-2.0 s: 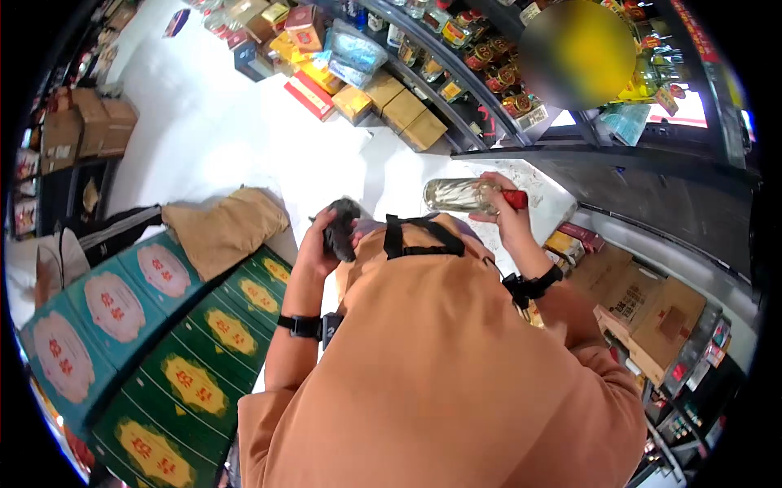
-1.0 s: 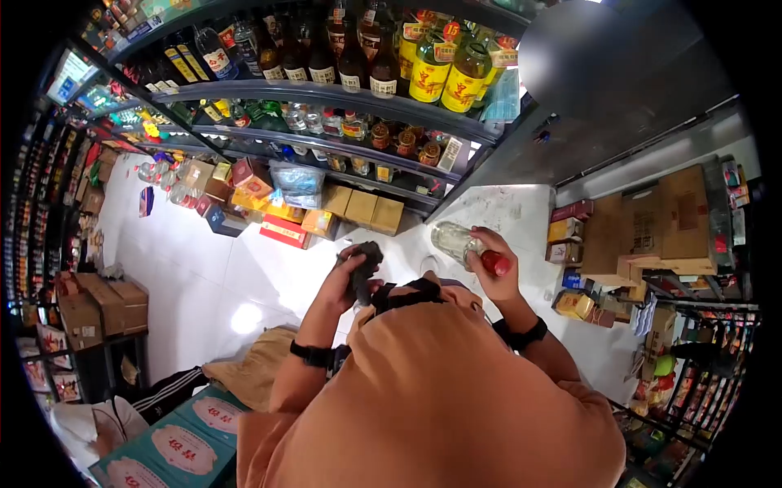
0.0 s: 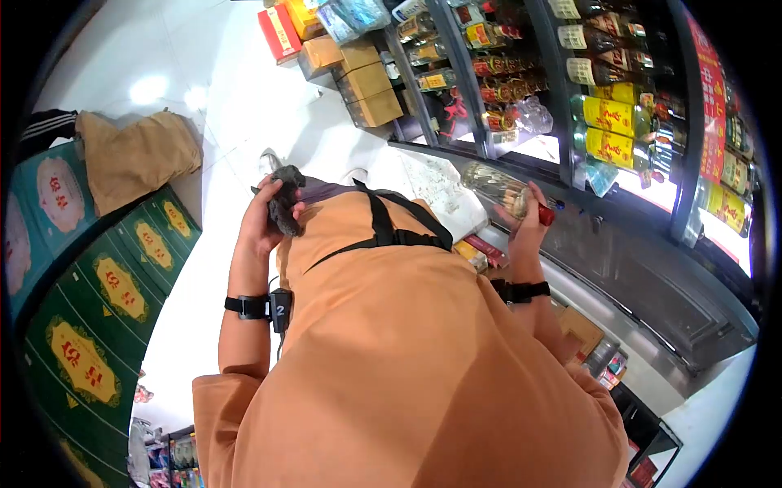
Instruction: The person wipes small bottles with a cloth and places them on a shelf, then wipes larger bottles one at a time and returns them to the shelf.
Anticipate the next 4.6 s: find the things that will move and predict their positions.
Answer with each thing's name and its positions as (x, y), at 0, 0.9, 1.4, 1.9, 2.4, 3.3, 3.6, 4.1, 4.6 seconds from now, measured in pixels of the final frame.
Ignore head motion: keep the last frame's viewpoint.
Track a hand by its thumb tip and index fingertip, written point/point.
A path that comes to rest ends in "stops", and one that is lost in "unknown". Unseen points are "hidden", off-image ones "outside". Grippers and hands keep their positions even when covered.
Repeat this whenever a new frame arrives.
clear glass bottle with red cap: (505, 193) (438, 122) (444, 114) (461, 145) (466, 239) (551, 162) (563, 136) (561, 117) (560, 100)
dark gray cloth: (286, 199) (302, 199) (316, 184) (334, 125) (391, 154) (385, 252) (387, 259) (389, 256) (392, 254)
left hand: (277, 177)/(278, 169) (294, 182)/(294, 182) (310, 165)/(302, 163) (346, 128)/(334, 103) (398, 151)/(404, 133) (383, 248)/(374, 235) (382, 256)/(372, 246) (386, 252)/(375, 243) (388, 248)/(378, 242)
right hand: (530, 191)/(529, 180) (431, 126)/(436, 114) (439, 115)/(442, 103) (478, 147)/(476, 131) (500, 258)/(498, 242) (575, 181)/(569, 174) (557, 153)/(561, 142) (568, 117)/(570, 107) (559, 106)/(556, 105)

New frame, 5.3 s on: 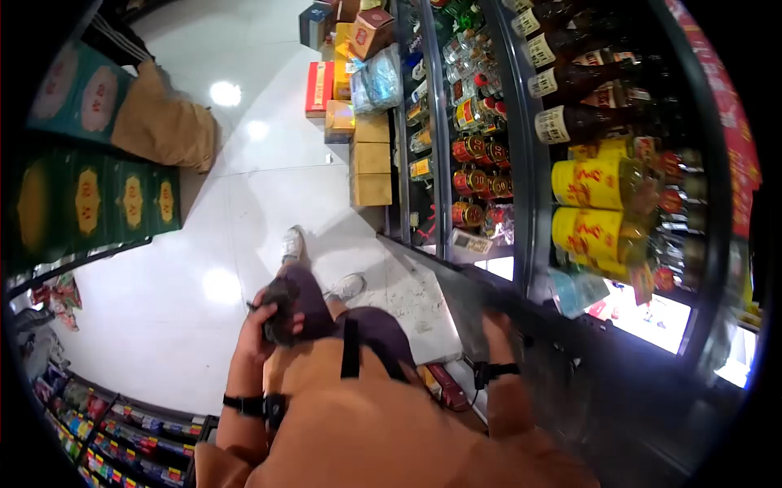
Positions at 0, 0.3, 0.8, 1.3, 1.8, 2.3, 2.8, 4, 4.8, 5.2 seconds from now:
dark gray cloth: (280, 310) (213, 312) (169, 195) (202, 64) outside outside outside outside outside outside
left hand: (273, 303)/(274, 283) (202, 312)/(208, 273) (149, 215)/(173, 174) (187, 66)/(200, 58) outside outside outside outside outside outside
right hand: (489, 299)/(491, 295) (400, 352)/(403, 339) (190, 222)/(202, 163) (215, 55)/(234, 47) outside outside outside/(277, 1) outside outside outside

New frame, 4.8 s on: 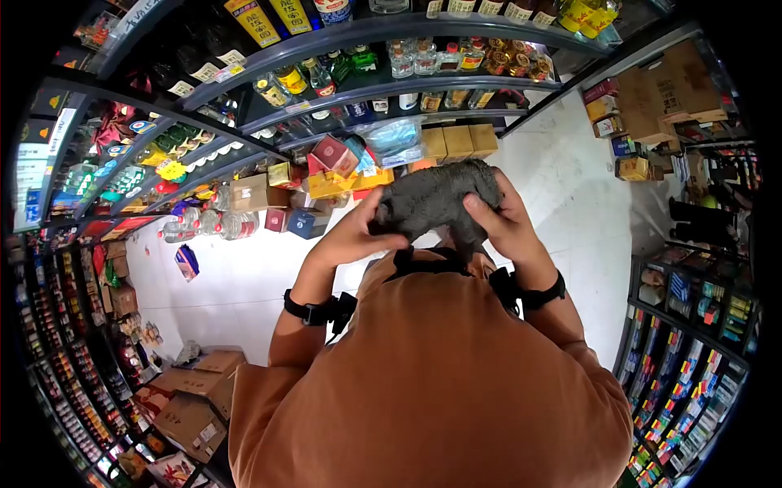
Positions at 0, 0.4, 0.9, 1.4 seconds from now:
dark gray cloth: (436, 201) (420, 206) (467, 146) (426, 162)
left hand: (402, 227)/(401, 185) (387, 185)/(394, 181) (382, 126)/(394, 116) (339, 172)/(347, 162)
right hand: (466, 192)/(458, 175) (475, 236)/(465, 204) (553, 137)/(501, 115) (485, 146)/(467, 112)

